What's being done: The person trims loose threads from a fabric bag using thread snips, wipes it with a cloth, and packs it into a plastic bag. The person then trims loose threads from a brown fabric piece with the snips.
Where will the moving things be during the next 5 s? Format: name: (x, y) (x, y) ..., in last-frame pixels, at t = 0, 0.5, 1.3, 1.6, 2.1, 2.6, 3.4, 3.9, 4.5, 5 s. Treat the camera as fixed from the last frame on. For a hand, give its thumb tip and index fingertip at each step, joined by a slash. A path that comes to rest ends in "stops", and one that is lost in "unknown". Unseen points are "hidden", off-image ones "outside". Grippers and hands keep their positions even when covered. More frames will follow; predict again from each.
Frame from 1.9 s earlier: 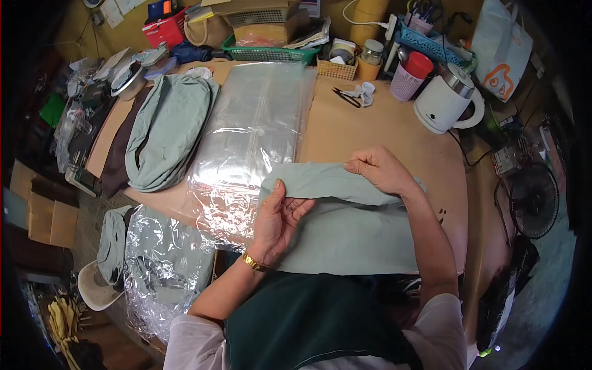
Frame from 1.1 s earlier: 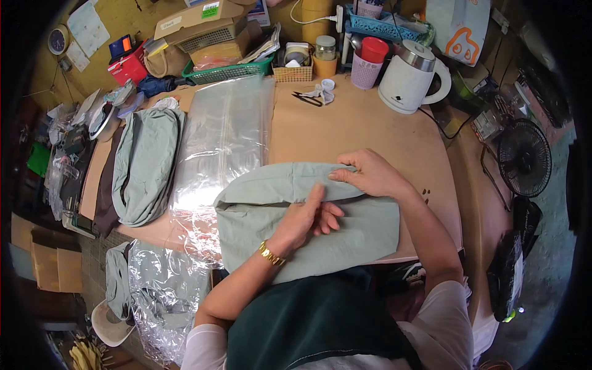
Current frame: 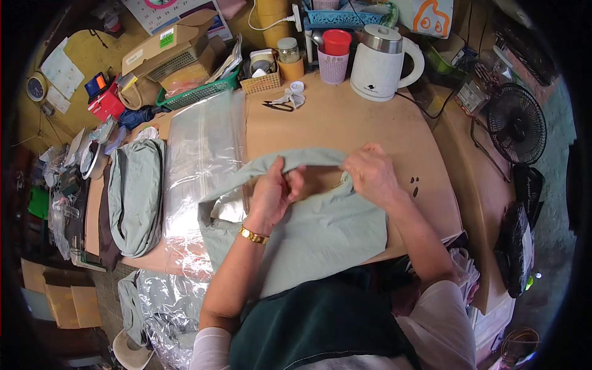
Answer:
grey-green fabric shoulder bag: (301, 227) (312, 207) (274, 227) (274, 227) (312, 196) (321, 193) (332, 189) stops
clear plastic bag: (204, 176) (204, 176) (204, 176) (200, 187) (211, 186) (217, 192) (208, 189) (212, 183) (211, 183) (215, 191)
left hand: (276, 153)/(302, 170) (315, 268)/(310, 225) (185, 264)/(179, 261) (194, 260)/(183, 248) (206, 242)/(192, 215) (188, 212)/(178, 199) (177, 194)/(170, 195) (168, 214)/(156, 197) (180, 238)/(177, 229) (188, 253)/(196, 242)
right hand: (350, 167)/(352, 162) (345, 228)/(349, 190) (237, 267)/(223, 239) (165, 238)/(167, 233) (312, 226)/(304, 195) unknown

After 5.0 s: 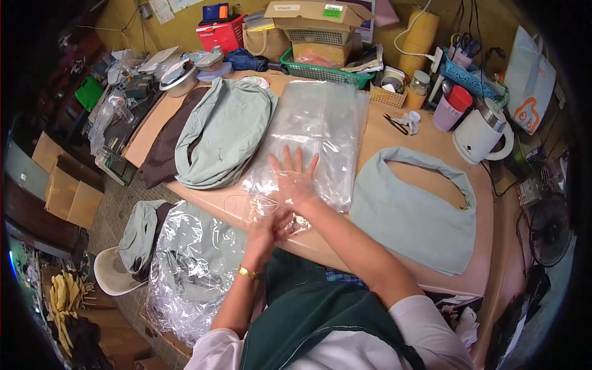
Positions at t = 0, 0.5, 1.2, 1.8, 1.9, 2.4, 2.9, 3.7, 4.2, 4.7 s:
clear plastic bag: (305, 166) (281, 188) (312, 224) (374, 242) (369, 246) (374, 249) (366, 245) (361, 236) (366, 237) (365, 244)
left hand: (267, 211)/(277, 204) (181, 276)/(195, 269) (325, 217)/(310, 194) (342, 210)/(345, 201) (337, 229)/(339, 221) (362, 230)/(349, 218) (361, 196)/(359, 201) (372, 213)/(374, 231) (364, 208)/(361, 209) (371, 229)/(370, 216)
right hand: (268, 196)/(273, 155) (270, 193)/(275, 150) (343, 236)/(318, 240) (448, 221)/(457, 198) (443, 228)/(455, 205) (379, 231)/(383, 226) (385, 217)/(391, 220) (362, 229)/(368, 231) (379, 210)/(381, 215) (387, 215)/(388, 215)

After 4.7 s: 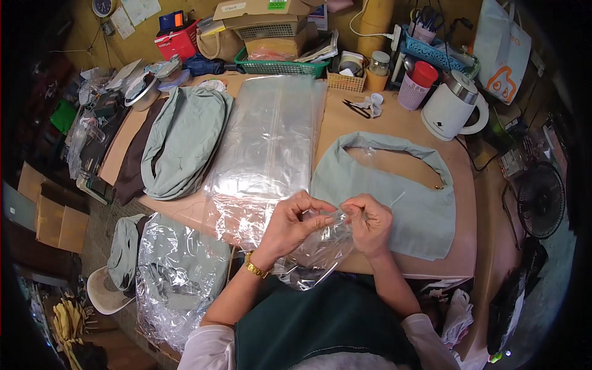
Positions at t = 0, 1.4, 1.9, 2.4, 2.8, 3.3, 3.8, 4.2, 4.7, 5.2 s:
clear plastic bag: (324, 239) (311, 255) (275, 268) (273, 192) (304, 246) (294, 290) (255, 254) (289, 222) (323, 248) (327, 243)
left hand: (327, 223)/(325, 210) (275, 160)/(277, 176) (177, 118)/(196, 131) (300, 195)/(295, 188) (289, 150)/(285, 165) (340, 194)/(339, 191) (163, 127)/(176, 135) (257, 158)/(265, 168) (269, 205)/(285, 203) (285, 200)/(285, 205)
right hand: (342, 206)/(344, 207) (388, 254)/(386, 249) (381, 249)/(381, 250) (328, 232)/(316, 181) (385, 255)/(368, 239) (345, 203)/(375, 147) (371, 292)/(373, 282) (405, 254)/(397, 246) (413, 233)/(404, 238) (439, 213)/(425, 211)

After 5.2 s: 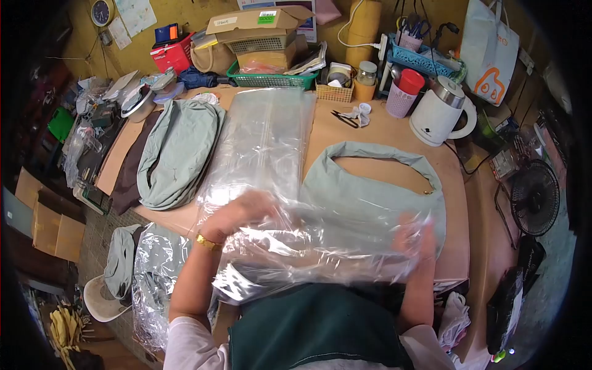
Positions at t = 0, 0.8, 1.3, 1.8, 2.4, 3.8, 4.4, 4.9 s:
grey-green fabric shoulder bag: (373, 205) (373, 205) (373, 205) (373, 205) (373, 205) (373, 205) (391, 218) (385, 213)
clear plastic bag: (314, 250) (316, 243) (299, 232) (296, 237) (288, 228) (335, 267) (332, 124) (361, 154)
left hand: (273, 208)/(273, 213) (264, 204)/(270, 202) (250, 189)/(259, 191) (245, 192)/(251, 189) (219, 176)/(236, 173) (245, 280)/(251, 265) (343, 213)/(330, 200) (372, 225)/(355, 209)
right hand: (427, 217)/(413, 216) (411, 243)/(398, 242) (418, 236)/(403, 246) (395, 265)/(373, 259) (370, 255)/(370, 261) (436, 270)/(424, 243) (375, 223)/(386, 198) (388, 274)/(397, 243)

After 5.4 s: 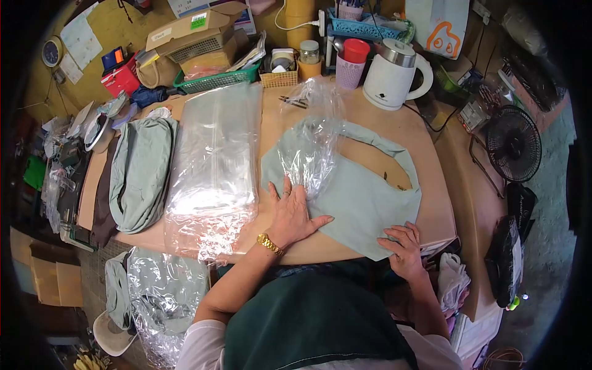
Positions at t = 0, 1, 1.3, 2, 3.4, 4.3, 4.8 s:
grey-green fabric shoulder bag: (344, 194) (359, 182) (346, 165) (307, 140) (319, 183) (368, 170) (364, 168)
clear plastic bag: (312, 139) (244, 160) (269, 115) (304, 125) (324, 211) (371, 200) (368, 197)
left hand: (330, 219)/(300, 188) (191, 195)/(199, 159) (248, 165)/(283, 108) (265, 179)/(263, 168) (415, 184)/(414, 186) (327, 240)/(326, 247) (330, 242)/(331, 214)
right hand: (396, 247)/(386, 238) (374, 167)/(372, 158) (378, 156)/(383, 145) (354, 106)/(355, 100) (285, 211)/(270, 176) (315, 185)/(309, 157) (290, 180)/(290, 150)

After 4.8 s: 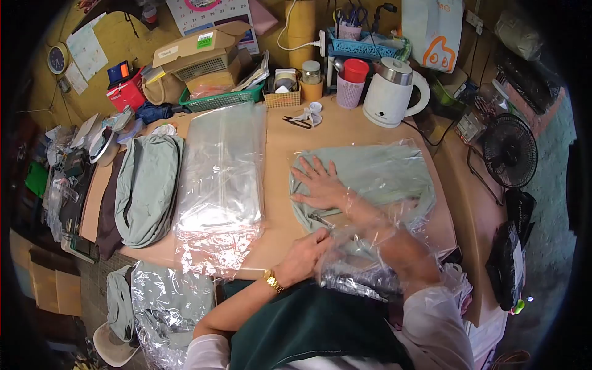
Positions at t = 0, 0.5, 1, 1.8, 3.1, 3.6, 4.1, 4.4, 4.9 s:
grey-green fabric shoulder bag: (365, 185) (363, 211) (350, 217) (344, 216) (240, 184) (238, 175) (255, 199) (246, 205) (268, 200)
clear plastic bag: (370, 213) (370, 234) (368, 230) (360, 229) (263, 195) (272, 156) (302, 187) (310, 190) (329, 196)
left hand: (335, 256)/(336, 230) (286, 230)/(269, 201) (295, 226)/(274, 202) (290, 229)/(268, 209) (200, 189)/(194, 202) (198, 207)/(204, 222) (221, 234)/(220, 250) (206, 242)/(186, 234) (303, 232)/(287, 192)
right hand: (295, 198)/(294, 169) (295, 251)/(290, 214) (354, 180)/(366, 159) (346, 179)/(360, 152) (300, 241)/(285, 224) (359, 158)/(347, 166) (397, 184)/(393, 187) (423, 204)/(425, 200) (447, 205)/(449, 200)

